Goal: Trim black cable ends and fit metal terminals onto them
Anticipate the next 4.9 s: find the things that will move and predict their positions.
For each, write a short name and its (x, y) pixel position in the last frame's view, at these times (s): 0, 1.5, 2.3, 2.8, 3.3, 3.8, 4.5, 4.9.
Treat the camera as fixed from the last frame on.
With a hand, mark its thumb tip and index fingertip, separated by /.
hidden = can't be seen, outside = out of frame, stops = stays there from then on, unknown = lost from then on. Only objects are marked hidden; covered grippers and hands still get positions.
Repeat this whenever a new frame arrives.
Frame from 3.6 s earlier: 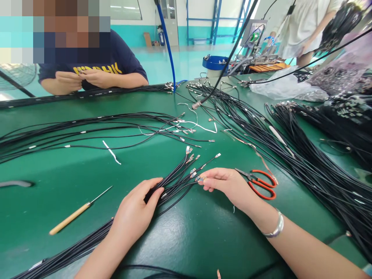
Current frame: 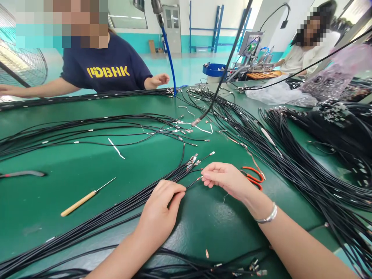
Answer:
bundle of black cables: (110, 215) (110, 215) (110, 215) (112, 217) (112, 215) (103, 219) (108, 216) (111, 215)
black cable with metal terminal: (189, 186) (192, 185) (192, 211) stops
black cable with metal terminal: hidden hidden hidden (203, 175) (201, 177) (196, 182) (193, 180) (194, 179)
left hand: (180, 193)/(184, 194) (179, 191)/(188, 185) (186, 195)/(196, 189) (195, 179)/(202, 173) (194, 179)/(200, 174) (187, 177)/(191, 168) (187, 178)/(189, 167) (187, 177)/(188, 166)
right hand: (202, 174)/(203, 176) (204, 182)/(203, 180) (209, 169)/(209, 172) (213, 176)/(209, 171) (212, 177)/(210, 177) (213, 181)/(213, 180) (207, 177)/(201, 174) (210, 175)/(211, 173)

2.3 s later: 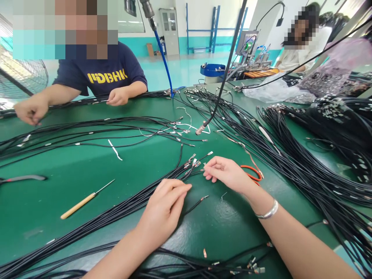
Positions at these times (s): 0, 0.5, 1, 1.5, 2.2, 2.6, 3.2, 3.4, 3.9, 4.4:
bundle of black cables: (110, 215) (110, 217) (110, 216) (102, 220) (106, 217) (109, 216) (111, 214) (112, 213) (101, 221) (96, 225)
black cable with metal terminal: hidden (200, 176) (198, 177) (194, 182) (189, 180) (191, 179) (189, 181) (190, 181) (189, 190) hidden
left hand: (183, 195)/(194, 189) (192, 179)/(199, 173) (191, 180)/(197, 174) (185, 178)/(188, 169) (185, 178)/(186, 168) (184, 178)/(185, 167) (181, 177)/(182, 165) (181, 177)/(182, 165) (184, 179)/(181, 164) (185, 185)/(187, 168)
right hand: (206, 169)/(207, 172) (210, 176)/(206, 171) (209, 177)/(206, 177) (211, 181)/(211, 181) (204, 177)/(198, 174) (207, 176)/(208, 173) (212, 183)/(209, 185) (211, 182)/(210, 184) (204, 177)/(202, 178) (194, 188)/(193, 187)

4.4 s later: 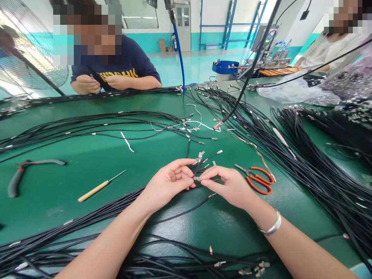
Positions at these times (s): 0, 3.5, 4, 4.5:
bundle of black cables: (110, 209) hidden hidden (89, 226)
black cable with metal terminal: (194, 179) outside hidden hidden
left hand: (195, 180)/(197, 163) outside (221, 149)/(223, 150) (191, 179)/(192, 175)

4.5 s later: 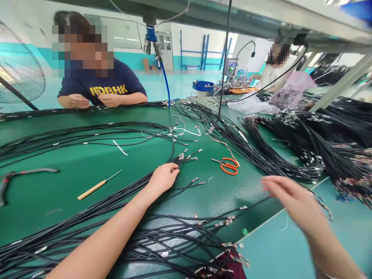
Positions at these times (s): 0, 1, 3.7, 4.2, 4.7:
bundle of black cables: (99, 208) (108, 204) stops
black cable with metal terminal: hidden (183, 169) (260, 110) hidden hidden
left hand: (178, 171)/(180, 170) (174, 178)/(179, 172) (263, 109)/(263, 105) (191, 140)/(194, 140) (185, 193)/(184, 188)
right hand: (253, 182)/(247, 181) (195, 165)/(194, 162) unknown

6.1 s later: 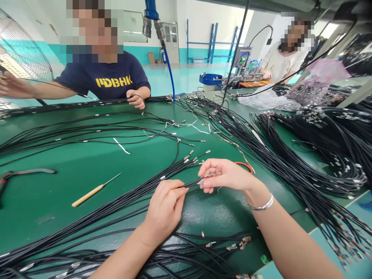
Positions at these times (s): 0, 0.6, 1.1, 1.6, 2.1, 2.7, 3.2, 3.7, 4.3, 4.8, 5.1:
bundle of black cables: (105, 211) (105, 211) (105, 211) (105, 211) (105, 211) (105, 211) (105, 211) (105, 211) (105, 211) (105, 211) (110, 205)
black cable with metal terminal: (191, 184) (191, 182) (192, 182) (192, 182) (190, 185) (205, 220) (194, 218) stops
black cable with metal terminal: (192, 186) (193, 184) (194, 181) (194, 181) (195, 180) (210, 225) (203, 227) stops
black cable with metal terminal: hidden hidden hidden hidden hidden hidden (196, 165) (198, 168) (198, 169) (197, 170) (197, 177)
left hand: (182, 192)/(188, 192) (183, 190)/(186, 191) (185, 190)/(191, 185) (185, 190)/(191, 184) (180, 191)/(189, 185) (203, 223)/(200, 228) (193, 168)/(197, 162) (196, 172)/(202, 168) (192, 170)/(201, 165) (194, 171)/(201, 166) (190, 167)/(194, 164)
right hand: (204, 187)/(201, 177) (206, 190)/(201, 176) (200, 172)/(203, 177) (201, 172)/(203, 177) (209, 176)/(206, 166) (207, 161)/(205, 158) (201, 167)/(199, 164) (203, 160)/(204, 164) (205, 164)/(207, 160) (204, 164)/(207, 161) (209, 173)/(206, 174)

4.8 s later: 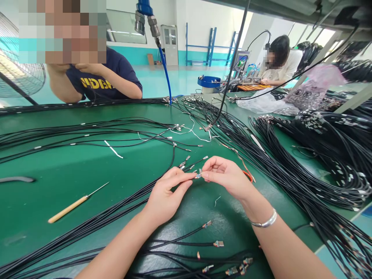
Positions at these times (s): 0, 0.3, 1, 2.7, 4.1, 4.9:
bundle of black cables: (96, 220) (96, 219) (94, 219) (32, 266) hidden (89, 225)
black cable with metal terminal: (194, 178) (194, 185) (191, 190) stops
black cable with metal terminal: hidden (190, 173) (194, 176) (188, 174) (304, 132) hidden
left hand: (191, 182)/(198, 177) (187, 176)/(190, 173) (191, 180)/(194, 187) (174, 190)/(177, 187) (285, 134)/(289, 137) (171, 183)/(172, 182)
right hand: (202, 176)/(205, 171) (207, 184)/(204, 184) (200, 170)/(199, 171) unknown

